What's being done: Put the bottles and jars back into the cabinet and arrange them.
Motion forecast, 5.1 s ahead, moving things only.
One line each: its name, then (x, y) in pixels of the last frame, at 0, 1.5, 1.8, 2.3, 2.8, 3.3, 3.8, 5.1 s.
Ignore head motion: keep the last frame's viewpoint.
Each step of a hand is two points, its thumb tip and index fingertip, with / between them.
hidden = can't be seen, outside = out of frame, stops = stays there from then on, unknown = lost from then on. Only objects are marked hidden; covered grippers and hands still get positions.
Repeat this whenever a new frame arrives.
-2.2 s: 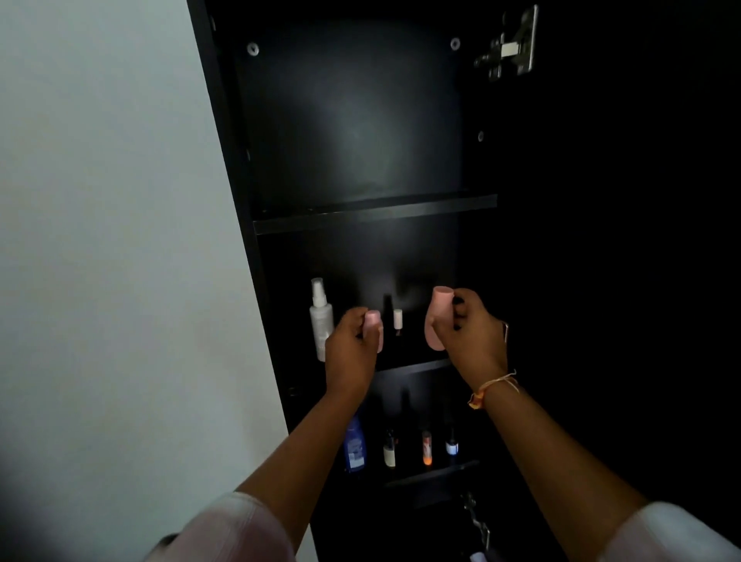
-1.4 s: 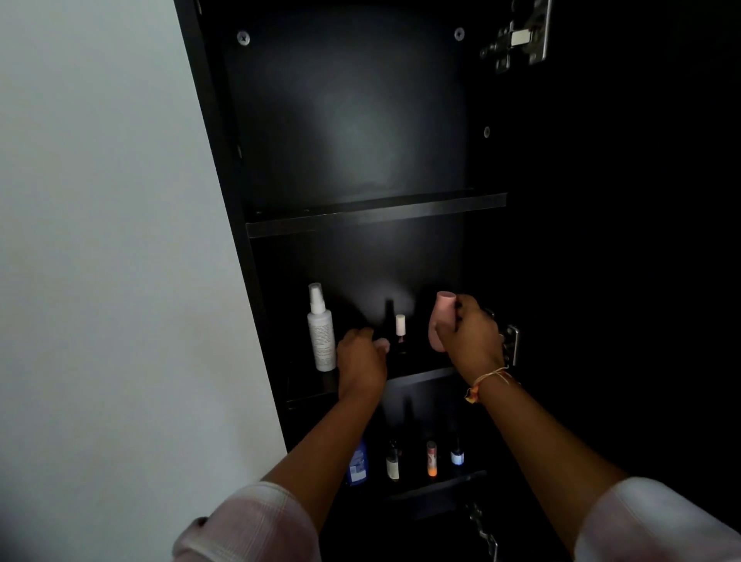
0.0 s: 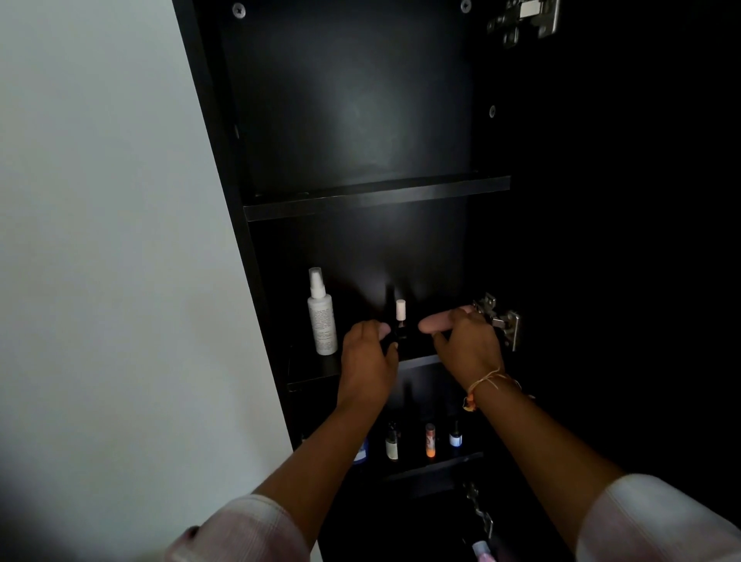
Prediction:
small pink bottle: (382, 330) (370, 340) stops
pink tube with white cap: (484, 553) outside (486, 561) outside (440, 512) (414, 310) (380, 156) (371, 181)
left hand: (392, 346)/(389, 332) outside outside outside (410, 513)/(414, 494) (371, 321)/(371, 298) (339, 169)/(342, 150) (345, 245)/(348, 245)
right hand: (436, 336)/(445, 327) outside outside outside (476, 521)/(465, 510) (468, 307)/(458, 294) (441, 154)/(424, 146) (416, 226)/(415, 212)

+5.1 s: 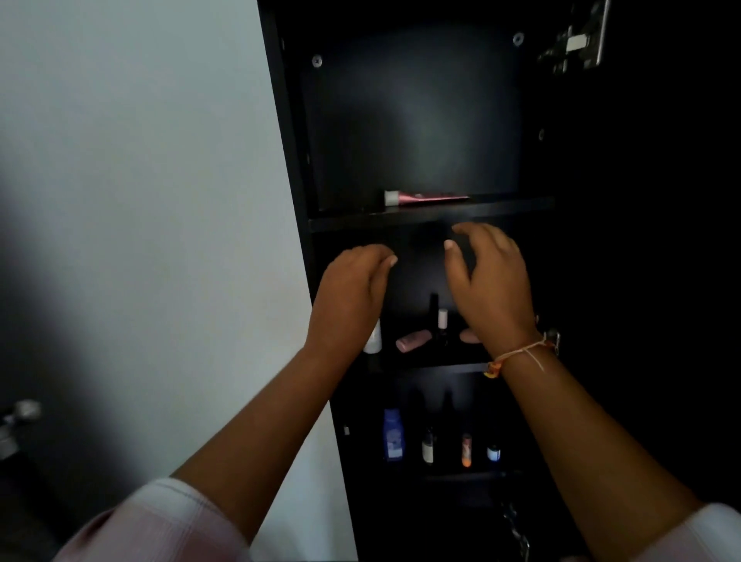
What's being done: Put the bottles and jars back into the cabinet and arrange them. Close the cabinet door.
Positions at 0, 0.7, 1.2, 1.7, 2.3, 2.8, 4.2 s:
mirrored cabinet door: (660, 278) (660, 278) outside outside (606, 392) (462, 337) (446, 351)
left hand: (388, 256)/(392, 255) (388, 543)/(370, 466) outside/(379, 538) outside/(382, 525) outside (358, 543)/(328, 461) (331, 437)/(313, 370)
right hand: (454, 241)/(455, 229) (483, 544)/(539, 493) outside outside outside (382, 544)/(365, 475) (356, 443)/(344, 395)

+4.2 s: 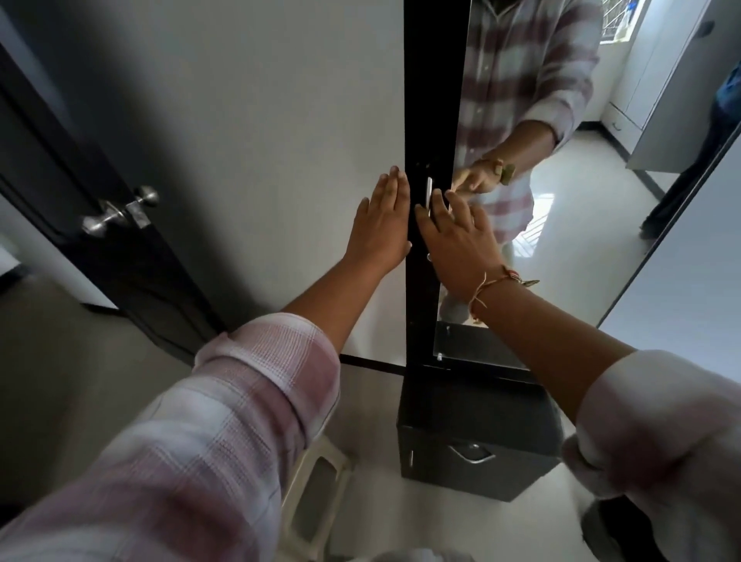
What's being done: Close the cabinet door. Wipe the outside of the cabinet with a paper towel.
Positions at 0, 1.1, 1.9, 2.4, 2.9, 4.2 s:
mirrored cabinet door: (544, 185) (491, 315) stops
pale yellow paper towel: hidden hidden (241, 419) (422, 420) (559, 431) (559, 395)
left hand: (408, 245)/(400, 176) (235, 454)/(224, 445) (244, 427)/(242, 426) (421, 425)/(432, 422) (485, 431)/(489, 394) (481, 434)/(493, 401)
right hand: (433, 251)/(428, 206) (245, 461)/(246, 442) (281, 438)/(285, 422) (419, 439)/(421, 411) (548, 455)/(555, 433) (556, 415)/(553, 399)

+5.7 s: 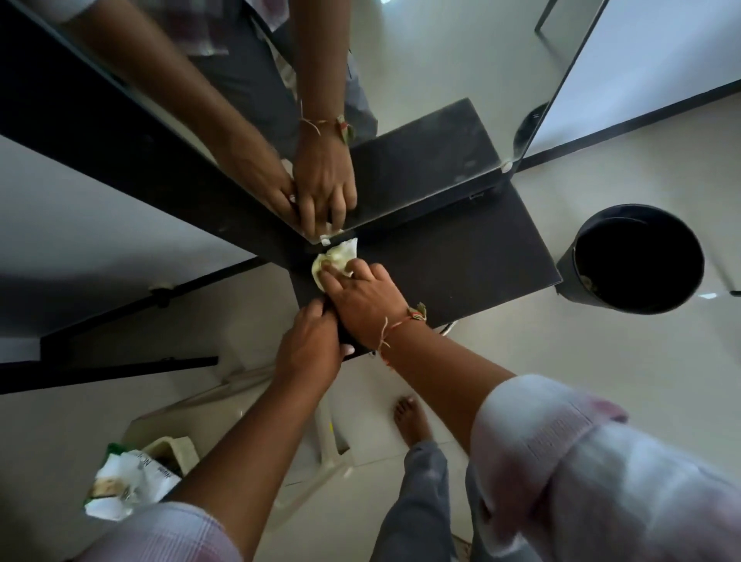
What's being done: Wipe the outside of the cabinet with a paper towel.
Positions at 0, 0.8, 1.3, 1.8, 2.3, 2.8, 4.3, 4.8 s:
pale yellow paper towel: (335, 262) (371, 250) (311, 272) (465, 215) (482, 207) (310, 275) (518, 203) (436, 274)
left hand: (350, 344)/(337, 302) (333, 338)/(320, 297) (308, 357)/(298, 319) (320, 355)/(329, 312) (316, 353)/(331, 312) (283, 383)/(281, 348) (357, 344)/(357, 315) (313, 339)/(325, 307)
right hand: (337, 296)/(325, 267) (357, 281)/(355, 248) (308, 309)/(299, 275) (469, 245)/(457, 210) (466, 243)/(462, 208) (313, 305)/(294, 278) (514, 224)/(510, 222) (424, 307)/(419, 289)

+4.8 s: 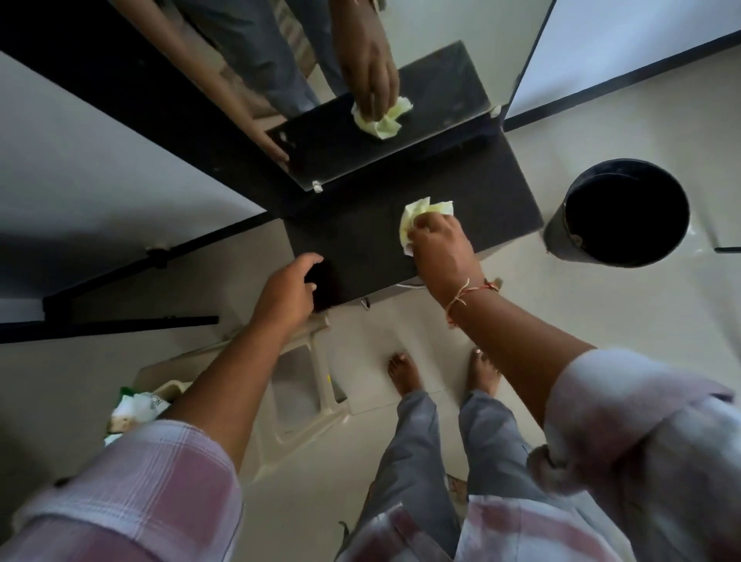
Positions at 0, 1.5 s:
pale yellow paper towel: (423, 221) (629, 243)
left hand: (306, 284)/(316, 255) (586, 237)/(576, 243)
right hand: (410, 253)/(406, 236) (635, 238)/(632, 248)

